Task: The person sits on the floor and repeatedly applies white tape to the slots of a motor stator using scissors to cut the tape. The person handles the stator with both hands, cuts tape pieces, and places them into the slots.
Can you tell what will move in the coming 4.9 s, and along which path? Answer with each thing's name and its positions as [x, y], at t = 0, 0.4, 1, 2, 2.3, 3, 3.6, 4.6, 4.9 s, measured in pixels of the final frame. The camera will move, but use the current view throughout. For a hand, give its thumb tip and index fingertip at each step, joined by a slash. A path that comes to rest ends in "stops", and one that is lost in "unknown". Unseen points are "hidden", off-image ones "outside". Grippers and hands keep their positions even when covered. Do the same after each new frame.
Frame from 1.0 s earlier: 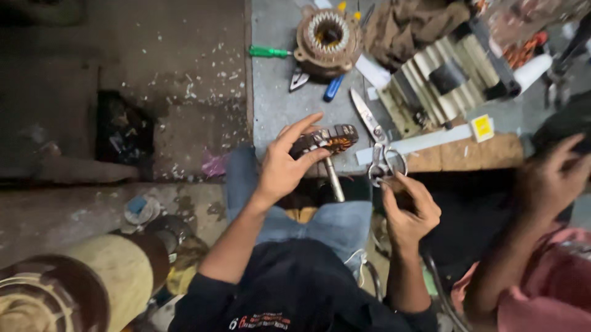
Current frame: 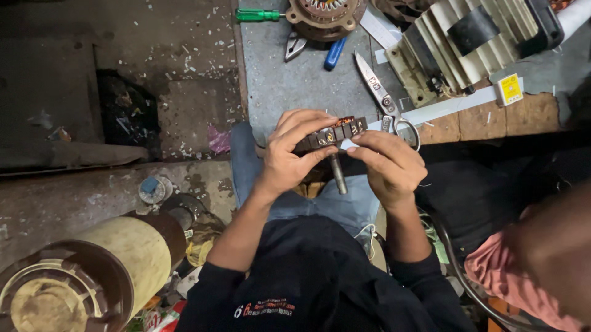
left hand: [335, 151]/[332, 119] [333, 149]/[333, 123] [330, 147]/[328, 121] [330, 147]/[331, 120] [330, 148]/[331, 119] [331, 149]/[331, 118] [345, 160]/[325, 121] [350, 164]/[330, 129] [344, 155]/[328, 117]
right hand: [360, 148]/[356, 145] [356, 147]/[351, 143] [345, 152]/[337, 143] [343, 152]/[337, 139] [342, 152]/[336, 139] [355, 159]/[338, 140] [339, 150]/[348, 124] [344, 148]/[352, 132] [344, 146]/[358, 118]

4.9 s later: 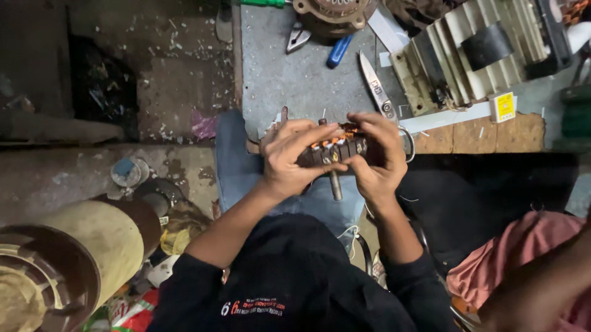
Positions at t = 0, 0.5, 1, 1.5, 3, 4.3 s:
motor stator with copper windings and shaft: [331, 149] [325, 137] [328, 129] [326, 130] [324, 113] [342, 115]
large metal scissors: [387, 108] [387, 108] [387, 108] [387, 108] [387, 108] [482, 195]
left hand: [344, 164]/[332, 124] [340, 155]/[330, 121] [332, 144]/[324, 114] [330, 148]/[329, 119] [326, 125]/[321, 90] [366, 189]/[390, 173]
right hand: [345, 156]/[362, 128] [343, 141]/[346, 141] [352, 135]/[365, 129] [346, 139]/[352, 138] [341, 124]/[334, 119] [432, 212]/[473, 183]

